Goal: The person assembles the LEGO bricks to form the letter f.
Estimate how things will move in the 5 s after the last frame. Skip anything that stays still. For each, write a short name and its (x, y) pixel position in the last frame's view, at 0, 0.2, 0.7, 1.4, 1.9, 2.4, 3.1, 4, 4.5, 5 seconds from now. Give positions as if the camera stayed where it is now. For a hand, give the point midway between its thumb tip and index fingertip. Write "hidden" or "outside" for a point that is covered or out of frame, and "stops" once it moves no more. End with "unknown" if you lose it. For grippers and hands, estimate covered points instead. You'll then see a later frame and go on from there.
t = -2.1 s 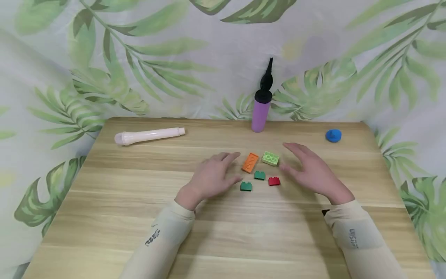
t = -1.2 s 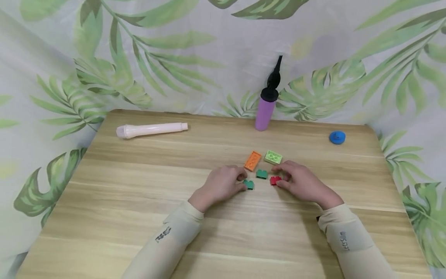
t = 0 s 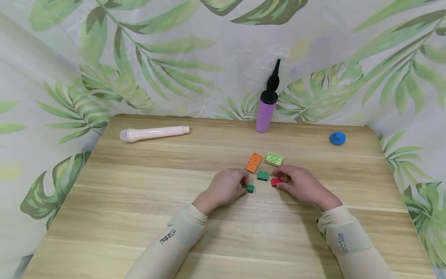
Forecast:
small red brick: (277, 182) (276, 182) (277, 182) (279, 187) (278, 186) (260, 184) (249, 186) stops
left hand: (239, 188) (238, 186) (236, 187) (236, 189) (235, 189) (229, 186) (235, 188) stops
right hand: (265, 179) (266, 179) (266, 180) (267, 185) (270, 187) (252, 186) (241, 187) (241, 189) stops

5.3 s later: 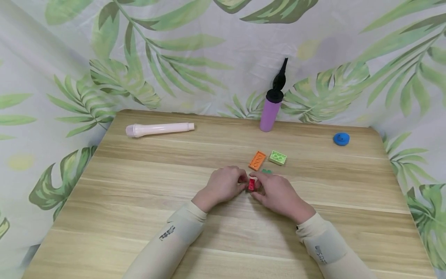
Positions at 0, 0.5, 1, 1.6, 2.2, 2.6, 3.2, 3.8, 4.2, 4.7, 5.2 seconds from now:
flat orange brick: (257, 160) (257, 160) (257, 160) (256, 161) (253, 160) (267, 155) (265, 156) (266, 161) (268, 162) (269, 163) (273, 164)
right hand: (243, 184) (260, 163) (251, 156) (248, 156) (249, 159) (255, 153) (253, 156) (254, 161) (262, 161) (264, 164) (269, 165)

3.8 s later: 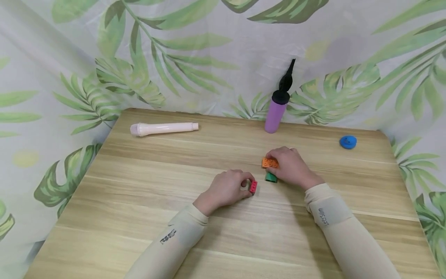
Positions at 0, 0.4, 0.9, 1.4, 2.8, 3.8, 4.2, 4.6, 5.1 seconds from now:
flat orange brick: (270, 163) (273, 164) (273, 165) (278, 166) (257, 185) stops
right hand: (258, 163) (266, 162) (268, 165) (273, 167) (252, 188) (253, 188) (262, 176) (265, 167) (257, 175)

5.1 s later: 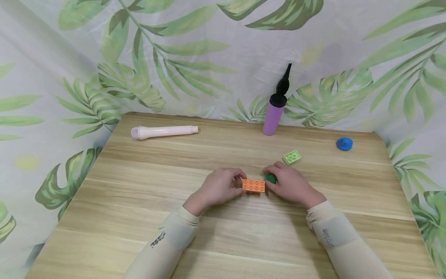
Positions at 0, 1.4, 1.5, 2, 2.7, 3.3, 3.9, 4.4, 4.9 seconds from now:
small dark green brick: (270, 178) (263, 171) (260, 173) (253, 179) (252, 182) stops
right hand: (256, 176) (252, 171) (249, 173) (242, 181) (242, 179) (242, 183) (242, 178) (240, 180) (249, 179)

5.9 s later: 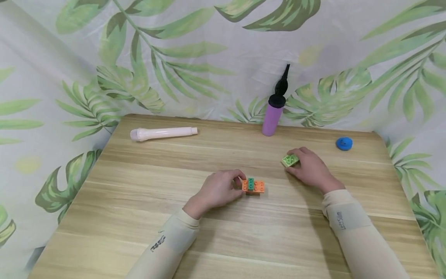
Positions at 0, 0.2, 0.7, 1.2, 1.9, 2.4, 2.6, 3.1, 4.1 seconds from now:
light green brick: (290, 160) (289, 160) (285, 160) (285, 158) (289, 159) (273, 169) (260, 176) (255, 181) (257, 182)
right hand: (278, 160) (279, 160) (273, 160) (272, 154) (273, 158) (258, 168) (247, 175) (242, 182) (244, 184)

